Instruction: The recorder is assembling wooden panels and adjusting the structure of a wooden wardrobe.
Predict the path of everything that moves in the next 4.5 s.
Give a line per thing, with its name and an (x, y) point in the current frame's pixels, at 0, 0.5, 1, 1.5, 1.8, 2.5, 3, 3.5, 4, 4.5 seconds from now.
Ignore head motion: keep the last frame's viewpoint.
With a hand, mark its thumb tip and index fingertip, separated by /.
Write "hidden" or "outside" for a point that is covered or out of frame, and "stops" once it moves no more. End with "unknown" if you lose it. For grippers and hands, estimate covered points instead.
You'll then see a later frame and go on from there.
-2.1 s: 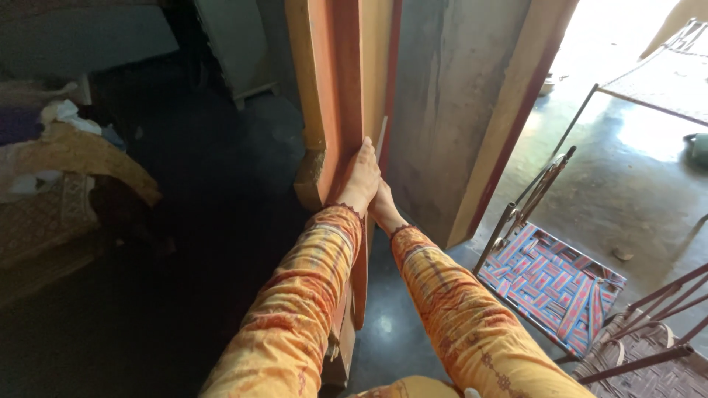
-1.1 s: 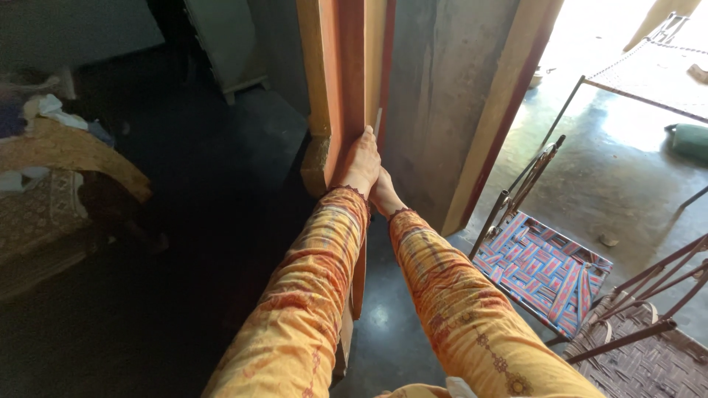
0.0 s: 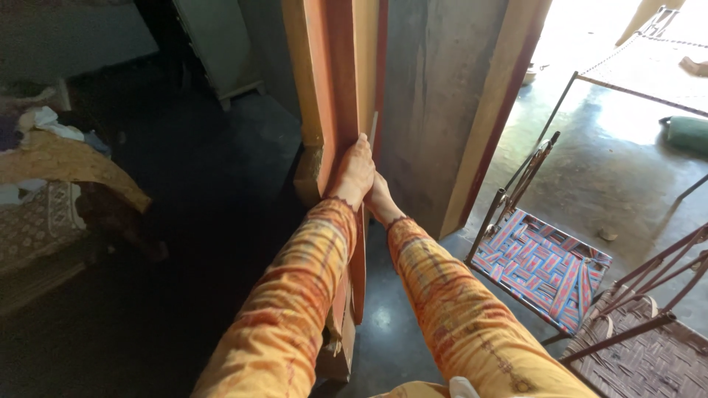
right hand: (358, 171)/(356, 169) (353, 182)/(360, 172) (353, 185)/(358, 176) (355, 183)/(358, 173) (353, 185)/(356, 175) (352, 188)/(356, 178) (356, 185)/(361, 175) (356, 187)/(362, 177) (355, 197)/(362, 189) (363, 188)/(361, 184)

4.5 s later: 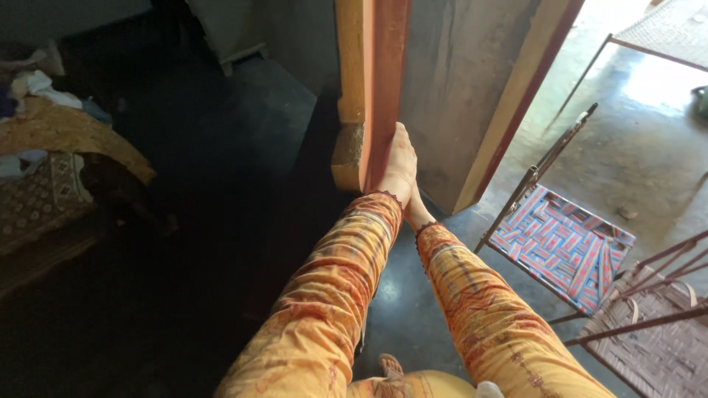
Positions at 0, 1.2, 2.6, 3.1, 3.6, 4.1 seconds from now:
left hand: (406, 160)/(402, 140) (399, 171)/(394, 156) (403, 171)/(399, 155) (402, 172)/(398, 156) (389, 176)/(392, 159) (396, 182)/(398, 170)
right hand: (394, 174)/(390, 170) (395, 165)/(383, 164) (396, 164)/(385, 163) (399, 162)/(386, 162) (400, 164)/(387, 160) (408, 162)/(396, 158)

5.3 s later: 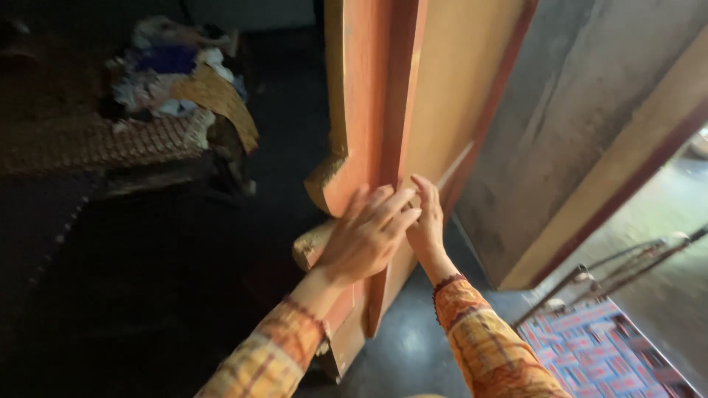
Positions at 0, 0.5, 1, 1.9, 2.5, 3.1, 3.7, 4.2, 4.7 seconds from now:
wooden dresser with mirror panel: (387, 160) (341, 179) (324, 199) (303, 231) (299, 267) (312, 278) (316, 287) (330, 304) (332, 283)
left hand: (397, 234)/(412, 211) (317, 276)/(331, 243) (306, 298)/(322, 268) (302, 316)/(314, 303) (296, 388)/(311, 380) outside outside outside (344, 382)/(355, 369)
right hand: (403, 199)/(413, 177) (346, 129)/(374, 88) (370, 97)/(405, 73) (379, 109)/(394, 106) (392, 135)/(412, 122) (425, 149)/(432, 145) (413, 148)/(426, 133) (409, 131)/(422, 124) (409, 137)/(420, 122)

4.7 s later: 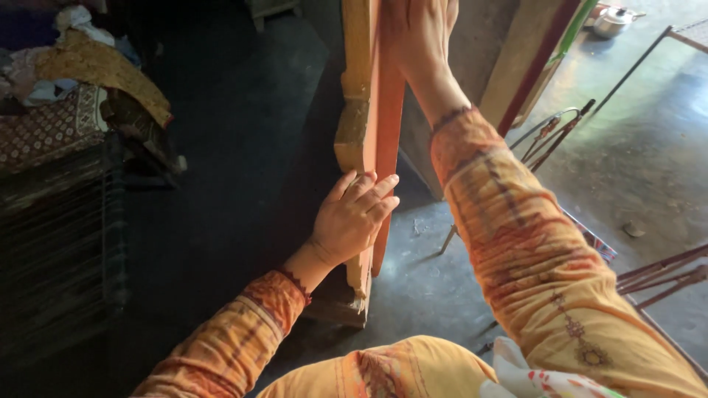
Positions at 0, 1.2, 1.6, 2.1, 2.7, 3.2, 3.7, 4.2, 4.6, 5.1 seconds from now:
wooden dresser with mirror panel: (356, 144) (361, 195) (376, 201) (403, 194) (392, 192) (404, 188) (412, 191) (418, 194) (410, 194) (402, 174)
left hand: (387, 210)/(394, 197) (444, 247)/(456, 238) (456, 248)/(471, 236) (482, 241)/(492, 228) (480, 251)/(479, 251) (518, 258)/(512, 259) (533, 266)/(528, 267) (542, 268)/(536, 268) (546, 267)/(539, 266) (565, 269)/(558, 268)
right hand: outside (393, 282)/(408, 252) (402, 273)/(418, 247) (424, 244)/(441, 236) (424, 242)/(439, 230) (440, 255)/(473, 230) (458, 255)/(489, 234) (477, 252)/(488, 241) (472, 258)/(491, 246) (487, 263)/(490, 255)

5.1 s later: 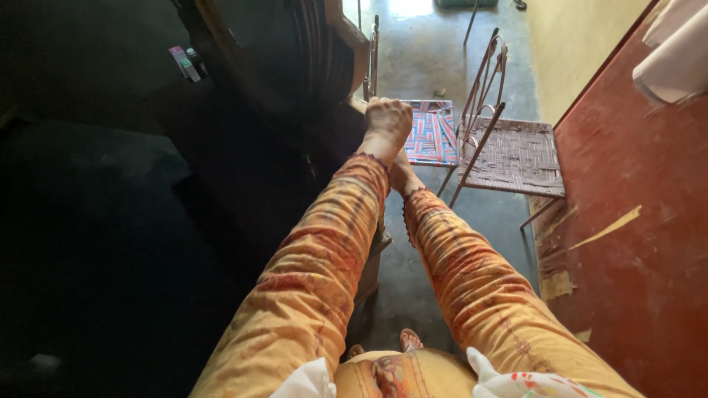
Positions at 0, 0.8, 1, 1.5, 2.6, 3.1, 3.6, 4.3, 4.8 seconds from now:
left hand: (402, 111)/(398, 116) (403, 113)/(398, 121) (401, 115)/(398, 120) (402, 117)/(397, 120) (375, 137)/(374, 140) (375, 138)/(374, 140) (371, 141)/(371, 141) (379, 148)/(380, 150) (387, 146)/(386, 147)
right hand: (373, 140)/(368, 138) (387, 134)/(378, 138) (386, 134)/(378, 139) (385, 139)/(377, 140) (341, 170)/(347, 161) (342, 165)/(347, 159) (337, 170)/(346, 160) (343, 171)/(347, 174) (350, 176)/(354, 175)

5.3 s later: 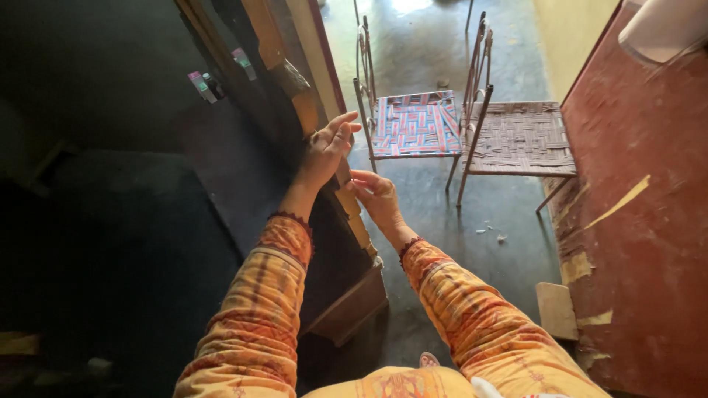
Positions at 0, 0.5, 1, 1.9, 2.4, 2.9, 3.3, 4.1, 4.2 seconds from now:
left hand: (348, 124)/(355, 113) (338, 125)/(344, 116) (330, 130)/(337, 124) (326, 155)/(343, 132) (328, 132)/(340, 123) (350, 145)/(353, 137) (372, 164)/(370, 153) (376, 147)/(374, 145) (375, 144)/(373, 142)
right hand: (349, 185)/(347, 172) (350, 183)/(350, 180) (360, 187)/(359, 184) (310, 196)/(325, 151) (318, 200)/(334, 153) (311, 195)/(330, 155) (325, 188)/(333, 172) (333, 179)/(338, 177) (333, 177)/(341, 179)

